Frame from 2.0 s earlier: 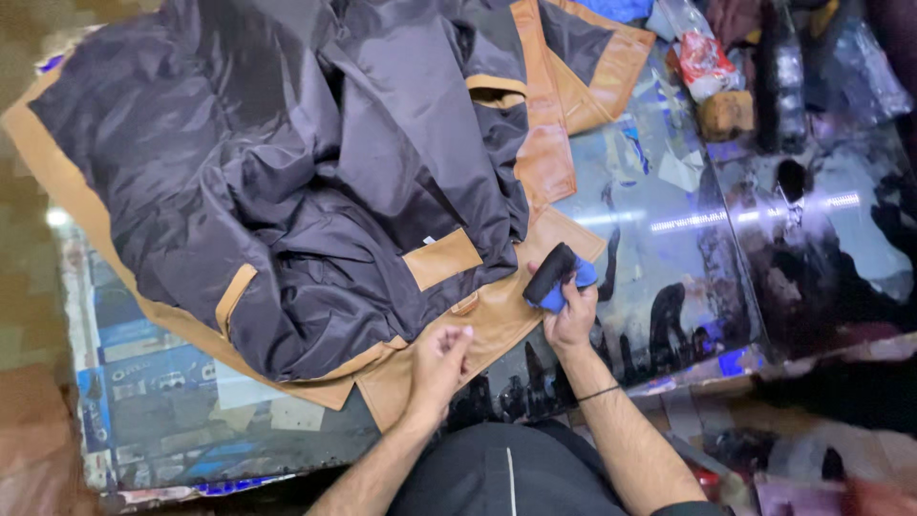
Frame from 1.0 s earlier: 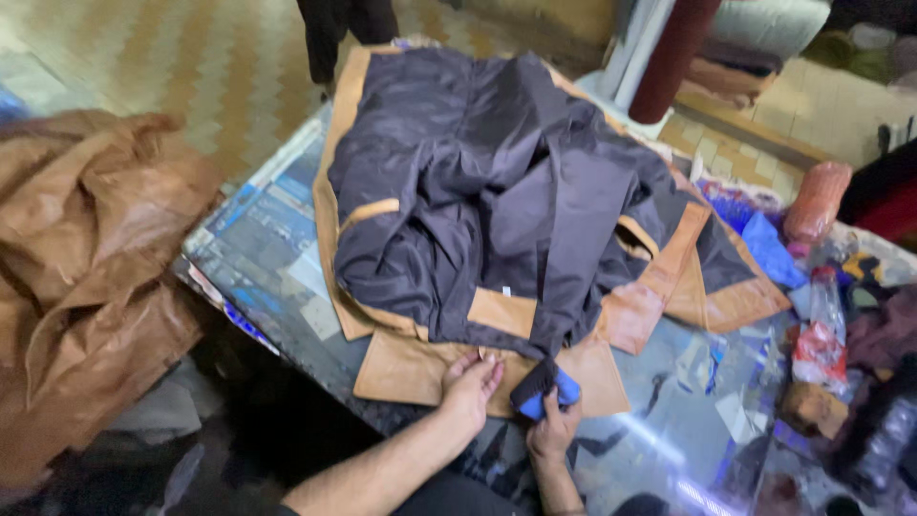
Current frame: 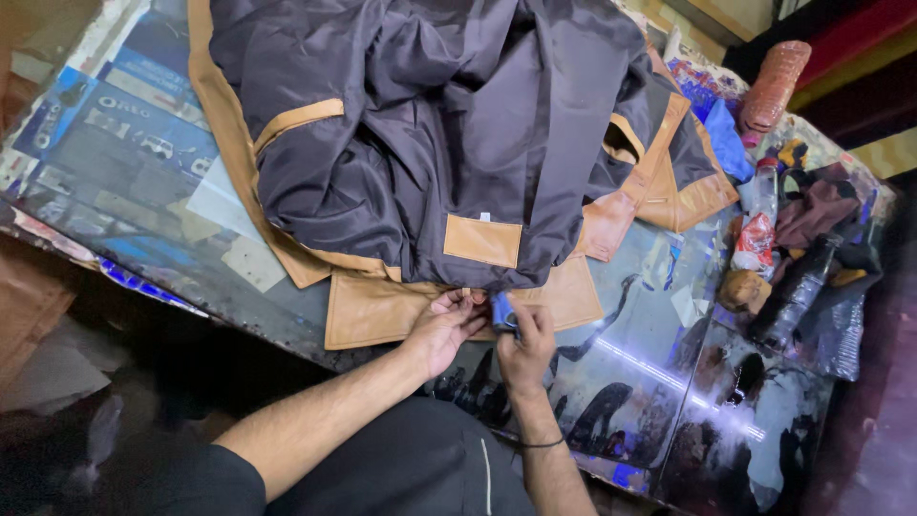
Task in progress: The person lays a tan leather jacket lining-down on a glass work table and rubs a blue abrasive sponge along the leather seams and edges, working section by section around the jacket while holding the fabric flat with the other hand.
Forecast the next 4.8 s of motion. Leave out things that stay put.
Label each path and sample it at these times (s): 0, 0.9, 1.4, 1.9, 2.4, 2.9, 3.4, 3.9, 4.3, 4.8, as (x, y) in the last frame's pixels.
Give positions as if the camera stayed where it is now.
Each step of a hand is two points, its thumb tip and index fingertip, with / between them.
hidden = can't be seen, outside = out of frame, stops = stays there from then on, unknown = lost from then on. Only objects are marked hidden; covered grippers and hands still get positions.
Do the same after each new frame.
blue and black sponge: (503, 312) (534, 330) (523, 333) (456, 347) (539, 318) (581, 353) (748, 434) (740, 488) (717, 480) (745, 510)
tan leather jacket with dark lining: (437, 122) (434, 123) (441, 112) (430, 102) (453, 93) (491, 117) (507, 151) stops
left hand: (469, 299)/(471, 294) (448, 283)/(498, 304) (438, 279)/(479, 302) (434, 296)/(458, 297) (448, 286)/(456, 279) (431, 283)/(442, 272) (481, 351)/(507, 316) (497, 363)/(523, 325) (516, 369)/(541, 333) (530, 380)/(553, 346)
right hand: (509, 329)/(510, 297) (521, 342)/(529, 314) (509, 344)/(514, 326) (476, 351)/(482, 335) (546, 320)/(549, 309) (589, 353)/(599, 346) (749, 429)/(769, 439) (756, 486)/(758, 476) (736, 491)/(757, 496) (747, 507)/(762, 499)

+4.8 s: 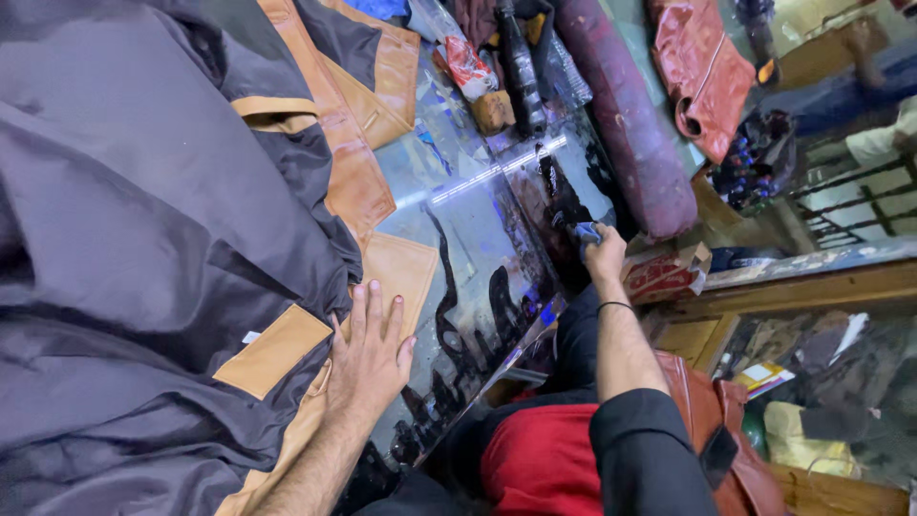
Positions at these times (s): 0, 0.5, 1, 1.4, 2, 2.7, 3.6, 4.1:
blue and black sponge: (586, 234) (577, 220) (568, 223) (571, 220) (563, 221) (360, 202) (352, 191) (348, 203)
tan leather jacket with dark lining: (136, 222) (136, 222) (136, 222) (136, 222) (136, 222) (136, 222) outside outside
left hand: (412, 341)/(397, 298) (415, 340)/(400, 296) (416, 338)/(400, 294) (417, 339)/(401, 295) (395, 332)/(392, 297) (256, 486)/(239, 496) outside outside
right hand: (585, 231)/(587, 217) (583, 224)/(586, 212) (573, 215)/(583, 207) (574, 214)/(578, 207) (564, 220)/(570, 211) (377, 196)/(367, 177) (371, 184)/(362, 168) (366, 200)/(358, 184)

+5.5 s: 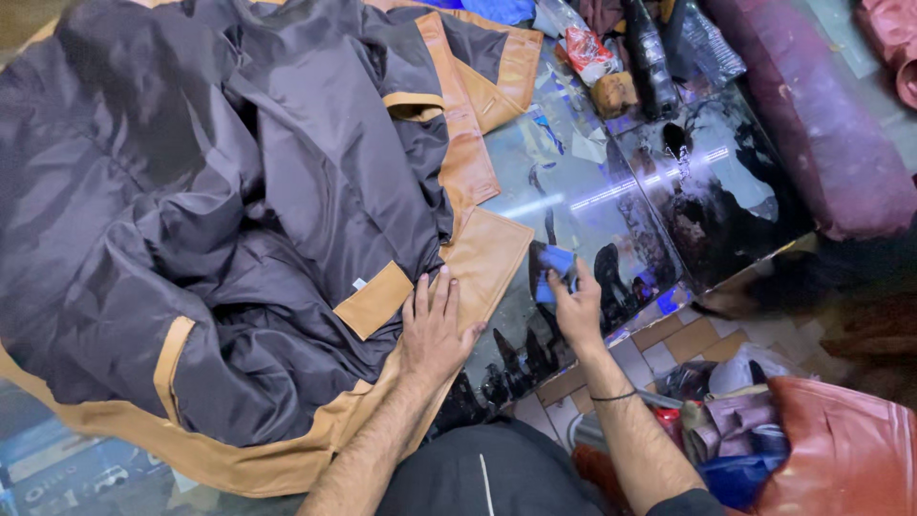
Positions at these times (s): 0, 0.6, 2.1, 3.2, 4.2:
blue and black sponge: (552, 272) (533, 318) (585, 235) (491, 292) (489, 253)
tan leather jacket with dark lining: (244, 229) (220, 211) (226, 229) (248, 232) (248, 232)
left hand: (486, 328)/(452, 280) (393, 288)/(397, 287) (467, 328)/(457, 315) (491, 316)/(448, 265) (493, 315)/(448, 262)
right hand: (553, 273)/(555, 258) (542, 308)/(515, 294) (594, 232)/(574, 211) (528, 280)/(506, 262) (512, 244)/(493, 231)

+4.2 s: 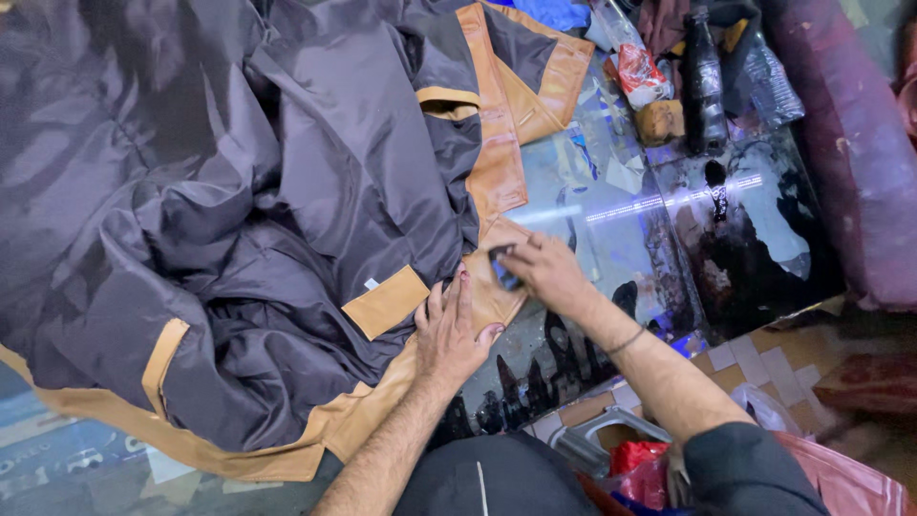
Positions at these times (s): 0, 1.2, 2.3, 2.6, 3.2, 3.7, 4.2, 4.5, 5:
blue and black sponge: (504, 267) (490, 274) (461, 326) (448, 342) (490, 348) (515, 290) (512, 328) (499, 330) (517, 240)
left hand: (499, 331)/(462, 272) (494, 333)/(453, 267) (434, 310)/(415, 266) (433, 305)/(411, 264) (440, 306)/(432, 277) (462, 396)/(435, 336) (463, 398)/(438, 337) (458, 399)/(433, 340) (440, 399)/(416, 342)
right hand: (530, 260)/(513, 244) (501, 288)/(485, 268) (485, 314)/(464, 300) (463, 334)/(444, 320) (506, 348)/(486, 335) (514, 311)/(496, 297) (520, 346)/(502, 331) (513, 339)/(498, 325) (536, 240)/(520, 225)

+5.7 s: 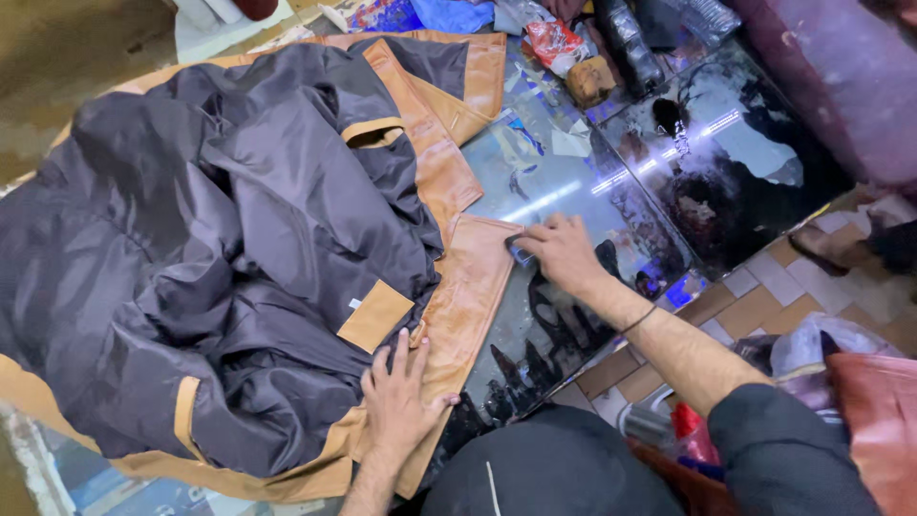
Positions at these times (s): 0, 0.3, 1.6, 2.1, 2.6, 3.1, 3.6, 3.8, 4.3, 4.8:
blue and black sponge: (520, 248) (704, 234) (706, 196) (720, 183) (608, 279) (502, 304) (480, 303) (482, 307) (477, 398) (468, 343)
left hand: (457, 397)/(423, 339) (474, 369)/(436, 314) (502, 320)/(466, 274) (511, 381)/(491, 328) (482, 393)/(455, 363) (486, 415)/(441, 358) (491, 417)/(444, 353) (491, 418)/(446, 354) (458, 410)/(438, 364) (452, 412)/(425, 364)
right hand: (537, 260)/(514, 251) (708, 242)/(708, 217) (733, 188)/(740, 169) (746, 174)/(750, 161) (613, 279)/(603, 265) (514, 328)/(489, 315) (489, 328)/(468, 309) (495, 321)/(467, 309) (511, 374)/(484, 361) (485, 343)/(463, 328)

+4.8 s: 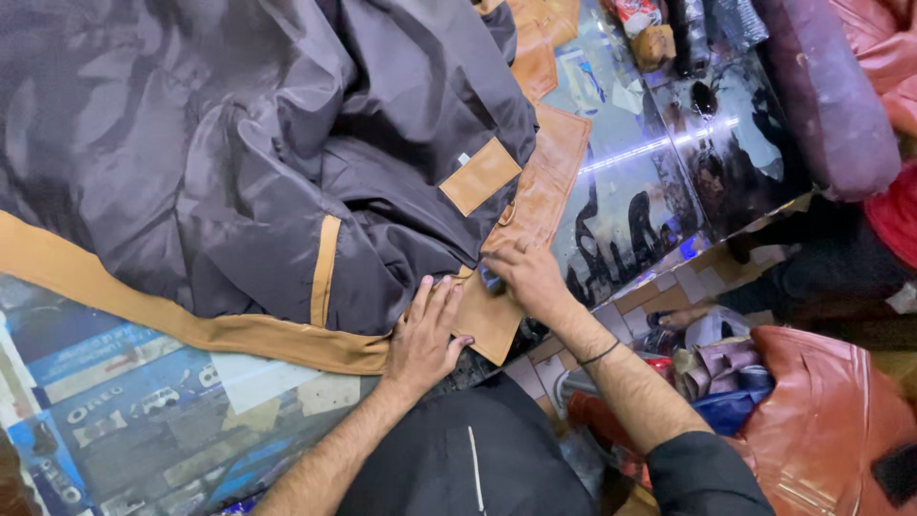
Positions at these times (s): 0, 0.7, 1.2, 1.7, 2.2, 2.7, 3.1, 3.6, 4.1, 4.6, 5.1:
blue and black sponge: (491, 274) (465, 325) (514, 279) (450, 334) (479, 353) (481, 318) (543, 320) (491, 306) (562, 296) (477, 310) (568, 297)
tan leather jacket with dark lining: (294, 136) (298, 130) (296, 125) (309, 131) (304, 157) stops
left hand: (469, 337)/(455, 284) (462, 258)/(449, 259) (447, 254)/(448, 244) (451, 267)/(445, 262) (444, 334)/(454, 305) (438, 342)/(448, 303) (441, 347)/(454, 306) (442, 348)/(457, 306) (444, 348)/(458, 305) (438, 336)/(444, 303) (391, 364)/(391, 349)
right hand: (508, 276)/(489, 258) (489, 314)/(468, 295) (506, 306)/(494, 282) (472, 336)/(452, 322) (498, 351)/(480, 335) (489, 341)/(469, 327) (554, 336)/(538, 320) (513, 308)/(496, 297) (566, 316)/(547, 294) (493, 319)/(479, 301) (567, 292)/(570, 277)

